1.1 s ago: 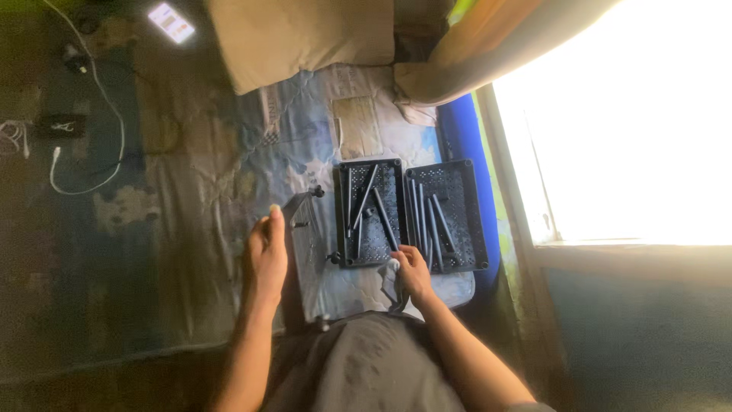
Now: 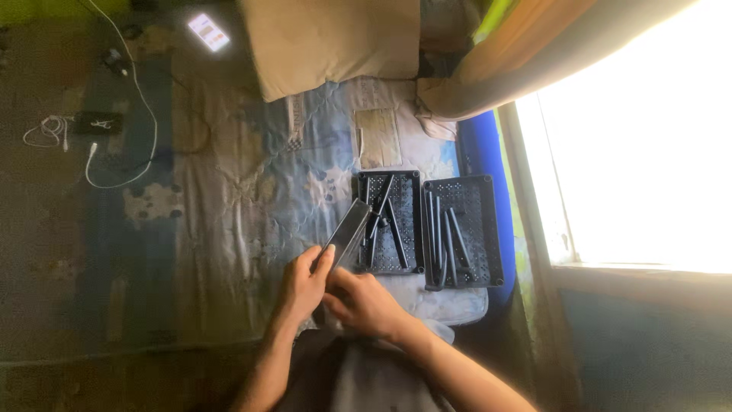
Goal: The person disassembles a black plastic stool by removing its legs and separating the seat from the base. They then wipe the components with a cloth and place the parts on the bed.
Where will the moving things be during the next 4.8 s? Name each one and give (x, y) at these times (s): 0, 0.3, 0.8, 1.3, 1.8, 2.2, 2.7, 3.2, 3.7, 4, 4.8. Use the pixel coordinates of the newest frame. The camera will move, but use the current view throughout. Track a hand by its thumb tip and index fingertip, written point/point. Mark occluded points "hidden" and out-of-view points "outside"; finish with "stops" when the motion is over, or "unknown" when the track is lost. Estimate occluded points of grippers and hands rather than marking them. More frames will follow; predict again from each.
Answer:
black perforated plastic tray: (343, 246) (334, 243) (357, 241) (278, 226) (303, 239) (293, 250) (330, 229) (348, 233) (352, 234) (348, 239) (297, 245)
light grey cloth: (332, 322) (348, 326) (366, 338) (394, 313) (385, 318) (372, 333) (359, 337) (343, 343) (354, 339) (360, 335) (390, 308)
black caster wheel: hidden hidden hidden (307, 287) (361, 306) hidden hidden hidden hidden hidden (393, 263)
black caster wheel: hidden hidden hidden (304, 221) (358, 239) (350, 276) hidden hidden hidden hidden (337, 306)
left hand: (330, 248)/(324, 263) (329, 246)/(323, 262) (343, 245)/(337, 262) (260, 217)/(267, 239) (251, 211)/(266, 210) (250, 217)/(269, 216) (330, 258)/(319, 256) (343, 256)/(335, 265) (346, 257)/(335, 269) (325, 253)/(320, 266) (262, 238)/(273, 239)
right hand: (327, 302)/(333, 291) (332, 291)/(332, 295) (345, 295)/(346, 296) (389, 277)/(390, 282) (361, 290)/(367, 274) (339, 313)/(345, 312) (325, 310)/(338, 300) (331, 304)/(333, 304) (340, 304)/(342, 313) (360, 305)/(357, 314) (380, 274)/(383, 268)

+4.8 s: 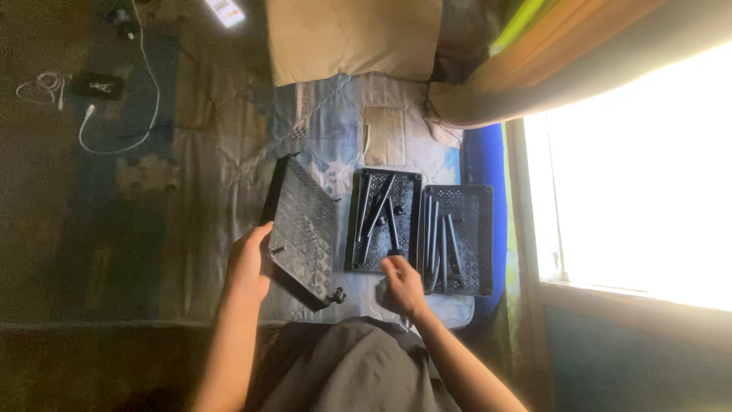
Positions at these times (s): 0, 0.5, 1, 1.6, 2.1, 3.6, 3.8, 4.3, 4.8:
black perforated plastic tray: (302, 232) (325, 243) (338, 240) (347, 245) (237, 218) (298, 214) (297, 224) (292, 204) (300, 198)
light grey cloth: (390, 299) (373, 311) (346, 330) (356, 334) (406, 331) (354, 319) (367, 317) (388, 298) (382, 290)
black caster wheel: (395, 254) (411, 246) stops
black caster wheel: (339, 295) hidden hidden hidden hidden (375, 262) stops
left hand: (267, 224)/(277, 226) (324, 239)/(315, 240) (319, 245)/(322, 262) (329, 246)/(324, 266) (227, 219)/(240, 230) (317, 270)/(300, 255) (312, 253)/(297, 249) (326, 219)/(319, 220) (362, 249)/(356, 248)
right hand: (382, 265)/(384, 259) (325, 300)/(337, 285) (326, 297)/(337, 298) (341, 298)/(350, 302) (397, 296)/(400, 305) (352, 277)/(342, 278) (367, 275)/(358, 281) (401, 270)/(391, 272) (393, 265)/(389, 267)

